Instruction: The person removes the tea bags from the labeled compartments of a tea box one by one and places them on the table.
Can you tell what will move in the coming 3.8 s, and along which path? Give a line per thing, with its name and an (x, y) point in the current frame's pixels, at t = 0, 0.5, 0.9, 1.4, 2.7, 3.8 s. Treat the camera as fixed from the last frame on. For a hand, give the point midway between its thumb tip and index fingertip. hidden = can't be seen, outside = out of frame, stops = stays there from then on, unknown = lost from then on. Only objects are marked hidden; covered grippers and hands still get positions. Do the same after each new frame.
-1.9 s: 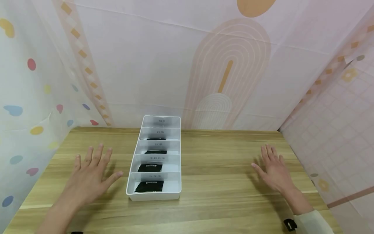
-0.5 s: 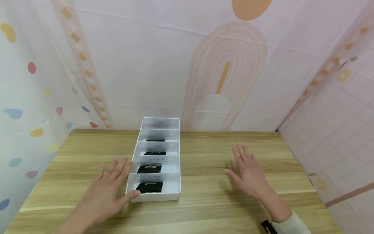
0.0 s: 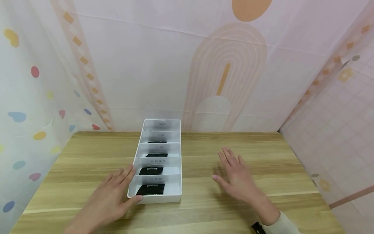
right hand: (207, 163) (191, 167) (175, 176) (156, 186) (150, 196) (156, 179)

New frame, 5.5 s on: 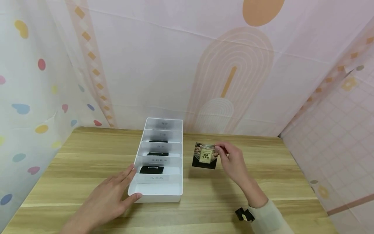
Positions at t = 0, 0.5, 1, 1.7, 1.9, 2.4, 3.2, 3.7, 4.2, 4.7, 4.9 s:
black tea bag with yellow label: (205, 156) (206, 157) (205, 160) (202, 162) stops
right hand: (205, 148) (205, 149) (203, 150) (199, 154) (199, 154) (198, 155) (200, 149) (202, 148) (201, 149) (195, 150) (190, 152)

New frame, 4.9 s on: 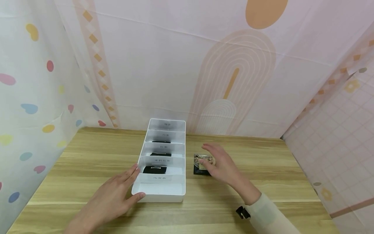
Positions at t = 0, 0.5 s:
right hand: (192, 152) (179, 159)

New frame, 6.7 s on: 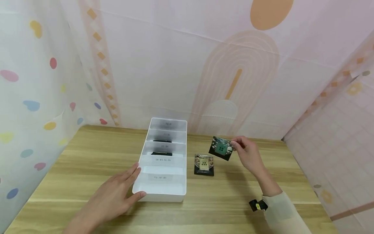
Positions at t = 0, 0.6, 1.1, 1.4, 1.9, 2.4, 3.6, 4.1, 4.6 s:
black tea bag with green label: (221, 148) (230, 159) (230, 162) (228, 165) (227, 166) stops
right hand: (222, 143) (230, 152) (228, 154) (226, 156) (223, 158) (222, 158) (221, 148) (211, 145) (193, 143)

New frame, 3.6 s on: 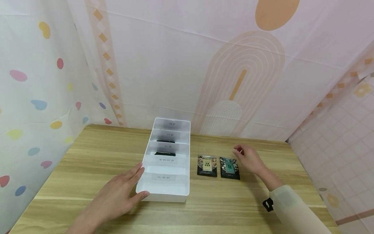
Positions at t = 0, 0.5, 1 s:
right hand: (224, 149) (214, 145) (196, 144)

